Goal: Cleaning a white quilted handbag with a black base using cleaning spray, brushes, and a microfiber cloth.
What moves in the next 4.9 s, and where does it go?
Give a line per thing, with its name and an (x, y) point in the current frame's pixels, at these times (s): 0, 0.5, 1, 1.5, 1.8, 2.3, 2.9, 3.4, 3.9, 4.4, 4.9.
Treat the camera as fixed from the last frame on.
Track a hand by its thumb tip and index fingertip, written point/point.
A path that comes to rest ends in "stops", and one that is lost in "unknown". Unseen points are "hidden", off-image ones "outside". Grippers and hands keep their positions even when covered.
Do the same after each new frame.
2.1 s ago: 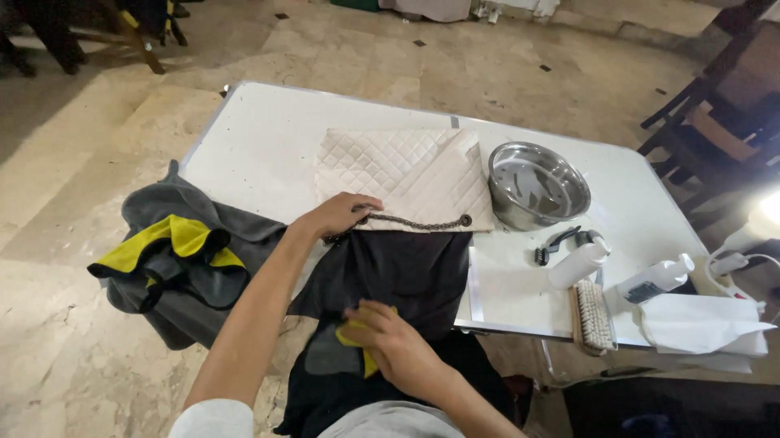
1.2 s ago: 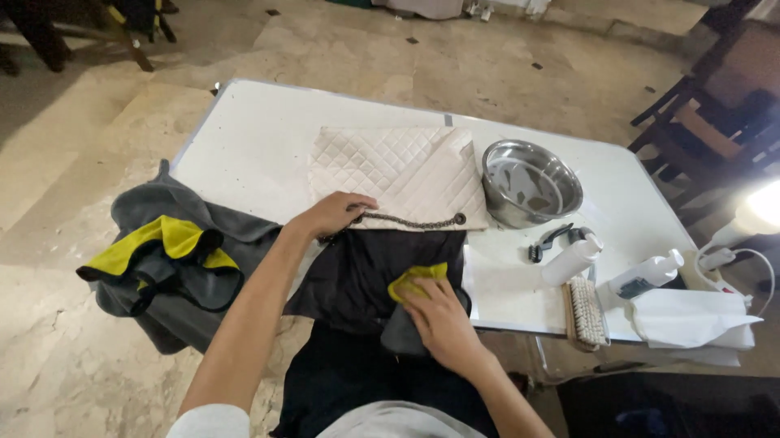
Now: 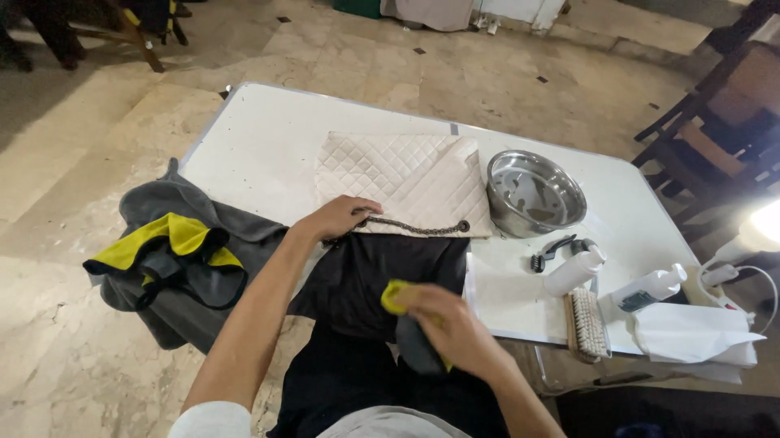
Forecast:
white quilted handbag with black lining: (401, 217) (402, 217) (400, 217) (405, 213) (407, 214) (405, 212) (407, 214) (407, 217) (404, 215) (403, 202) (404, 199)
small yellow and gray microfiber cloth: (414, 326) (339, 294) (441, 279) (385, 277) (366, 304) (416, 321) (359, 304) (365, 321) (376, 359) (352, 276) (347, 283)
left hand: (368, 214)/(383, 216) (371, 213)/(385, 215) (381, 227)/(382, 213) (384, 228)/(386, 214) (386, 225)/(386, 212) (385, 225)/(387, 212) (386, 228)/(388, 213) (387, 228)/(386, 214) (387, 221)/(387, 211) (386, 210)/(385, 201) (385, 209)/(385, 201)
right hand: (407, 313)/(388, 305) (329, 336)/(309, 325) (423, 293)/(423, 267) (362, 275)/(357, 257) (345, 322)/(327, 313) (413, 347)/(388, 328) (343, 332)/(325, 321) (354, 334)/(327, 327) (399, 376)/(355, 348) (335, 313)/(317, 303) (330, 321)/(317, 313)

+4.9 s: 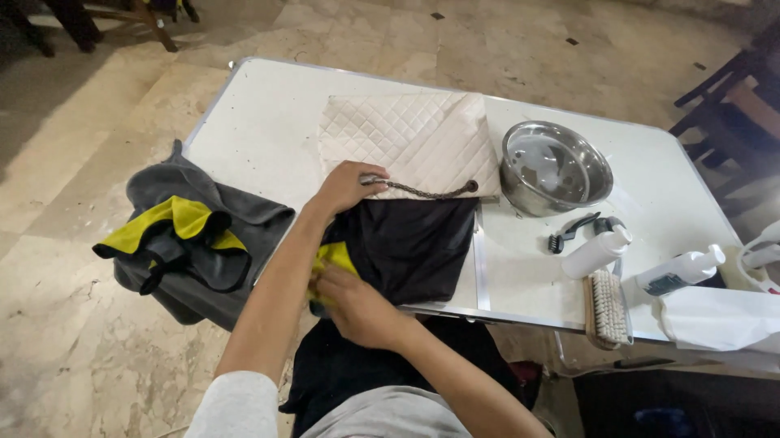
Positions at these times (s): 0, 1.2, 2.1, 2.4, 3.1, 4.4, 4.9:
white quilted handbag with black lining: (407, 179) (401, 184) (389, 109) (420, 67) (397, 153) stops
small yellow and gray microfiber cloth: (331, 270) (512, 279) (501, 276) stops
left hand: (387, 190)/(388, 181) (328, 233)/(348, 229) (366, 76)/(363, 49) (445, 101)/(472, 60) (397, 189)/(406, 158) (342, 253)/(339, 248) (364, 202)/(369, 169)
right hand: (328, 305)/(314, 297) (477, 284)/(453, 257) (410, 213)/(425, 157) (429, 146)/(420, 141) (460, 192)/(460, 179) (416, 192)/(418, 167) (428, 181)/(429, 176)

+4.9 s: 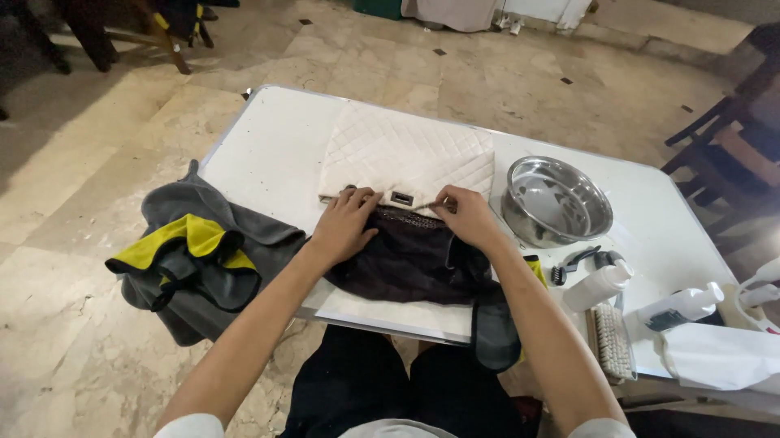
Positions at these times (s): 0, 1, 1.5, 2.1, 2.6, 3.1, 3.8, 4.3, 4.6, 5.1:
white foam pump bottle: (597, 287) (597, 287) (597, 287) (597, 287) (597, 287) (597, 287) (605, 281) (449, 251) (403, 256) (472, 254)
left hand: (374, 232)/(381, 200) (356, 187)/(351, 160) (326, 264)/(332, 246) (307, 266)/(315, 245) (395, 263)/(397, 236) (368, 282)/(364, 255) (459, 315)/(464, 289) (352, 284)/(340, 252) (354, 286)/(328, 244) (356, 287)/(329, 246)
right hand: (438, 213)/(438, 209) (444, 210)/(449, 196) (473, 282)/(470, 278) (449, 238)/(449, 225) (425, 264)/(427, 235) (450, 273)/(458, 248) (578, 278)/(626, 264) (435, 267)/(443, 220) (403, 267)/(390, 233) (466, 267)/(465, 224)

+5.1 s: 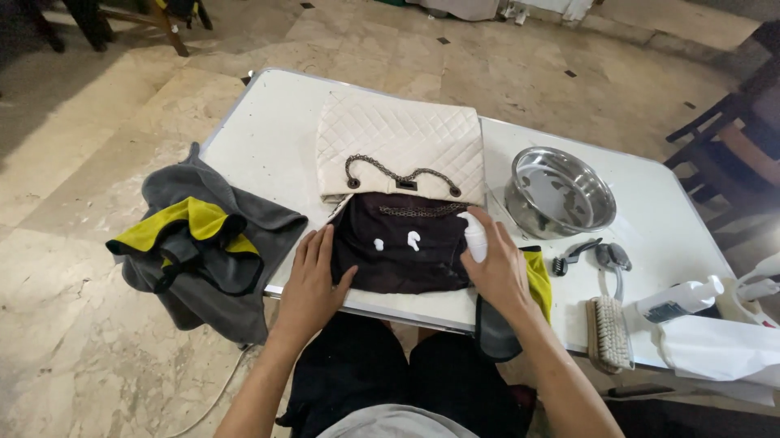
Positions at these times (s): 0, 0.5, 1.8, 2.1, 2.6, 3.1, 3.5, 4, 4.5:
white foam pump bottle: (475, 238) (468, 254) (599, 260) (591, 266) stops
wooden scrub brush with white bristles: (608, 333) (608, 333) (608, 333) (608, 329) (608, 321) (687, 303) (640, 213) (561, 176) (554, 192)
right hand: (468, 252)/(468, 209) (460, 269)/(459, 223) (577, 253)/(627, 242) (601, 261)/(647, 253) (584, 331)/(638, 306) (655, 312)/(742, 284) (618, 228)/(680, 195) (553, 189)/(559, 165) (546, 197)/(545, 180)

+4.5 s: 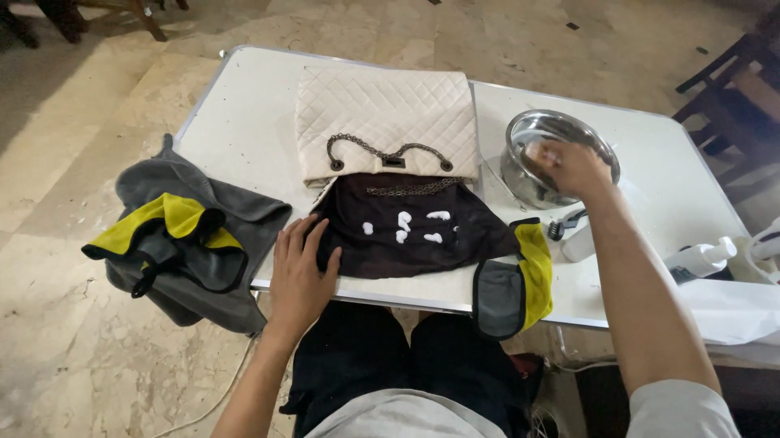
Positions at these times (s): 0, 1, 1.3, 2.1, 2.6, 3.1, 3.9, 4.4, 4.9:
wooden scrub brush with white bristles: (552, 158) (401, 222) (388, 240) (337, 239) (346, 204) (356, 233) (330, 241) (353, 233) (364, 203)
left hand: (338, 249)/(326, 221) (339, 245)/(329, 225) (347, 188)/(360, 169) (334, 176)/(358, 160) (335, 178)/(356, 162) (336, 175)/(357, 160) (336, 178)/(357, 166) stops
right hand: (544, 164)/(543, 145) (397, 244)/(394, 209) (386, 253)/(379, 223) (339, 249)/(338, 221) (342, 229)/(342, 203) (360, 248)/(357, 220) (335, 250)/(333, 224) (355, 249)/(353, 220) (365, 226)/(362, 199)

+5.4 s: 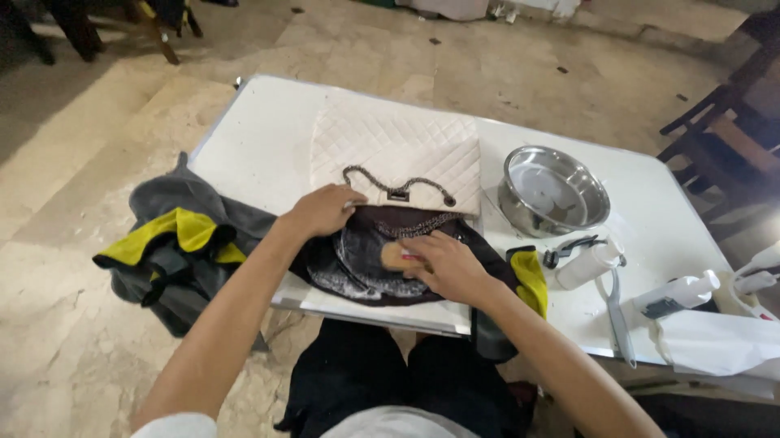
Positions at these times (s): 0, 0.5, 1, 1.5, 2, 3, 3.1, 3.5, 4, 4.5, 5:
wooden scrub brush with white bristles: (406, 257) (396, 272) (336, 229) (342, 277) (352, 281) (350, 249) (339, 276) (409, 280) (445, 235) (449, 218) (368, 238)
left hand: (353, 206)/(365, 199) (356, 206)/(364, 201) (349, 199)/(366, 201) (402, 231)/(403, 219) (413, 192)/(427, 185) (390, 203)/(405, 197) (393, 204)/(405, 195) (396, 207)/(405, 196) (397, 212)/(406, 198) (399, 213)/(401, 200) (408, 195)/(399, 199)
right hand: (408, 268)/(401, 240) (397, 278)/(390, 250) (334, 255)/(334, 231) (340, 292)/(349, 270) (351, 289)/(363, 266) (356, 266)/(353, 243) (345, 290)/(339, 263) (415, 286)/(403, 259) (449, 251)/(443, 222) (449, 237)/(447, 210) (377, 250)/(372, 225)

